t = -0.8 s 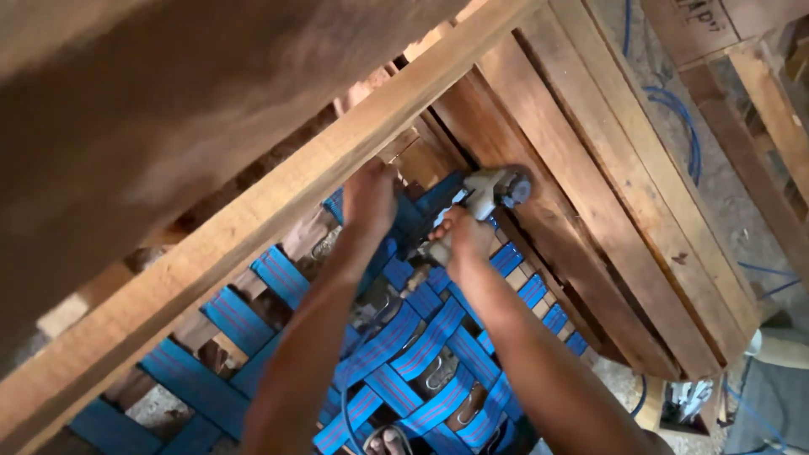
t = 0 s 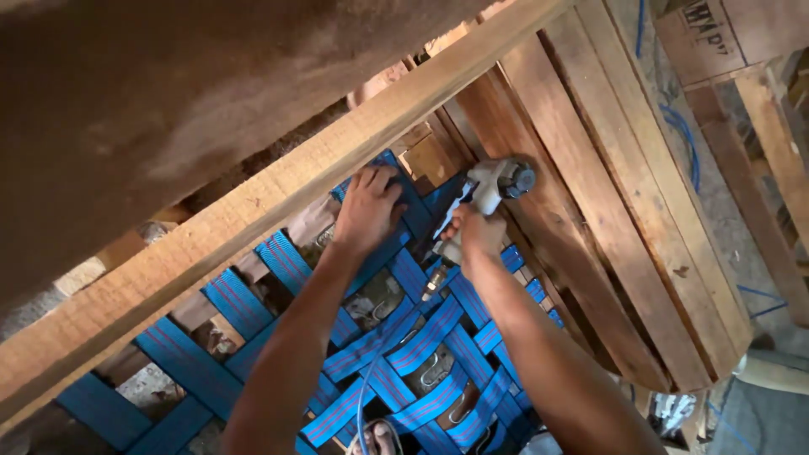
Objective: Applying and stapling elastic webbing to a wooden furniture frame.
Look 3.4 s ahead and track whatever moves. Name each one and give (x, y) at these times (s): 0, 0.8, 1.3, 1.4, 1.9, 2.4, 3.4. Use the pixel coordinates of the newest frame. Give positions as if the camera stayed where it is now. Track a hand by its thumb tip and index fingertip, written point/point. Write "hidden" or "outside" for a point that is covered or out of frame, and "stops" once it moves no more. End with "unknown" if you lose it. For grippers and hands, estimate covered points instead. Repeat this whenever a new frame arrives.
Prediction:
grey pneumatic staple gun: (482, 198) (548, 270) (526, 240) (502, 226) (489, 210) (488, 206) (651, 284)
left hand: (402, 211)/(398, 193) (405, 213)/(401, 199) (411, 226)/(407, 193) (410, 228)/(407, 192) (410, 225)/(406, 191) (407, 227)/(404, 193) (414, 226)/(408, 202)
right hand: (459, 206)/(458, 210) (528, 276)/(530, 276) (504, 253)/(508, 252) (485, 237)/(488, 238) (469, 219)/(468, 225) (470, 214)/(467, 221) (636, 298)/(630, 305)

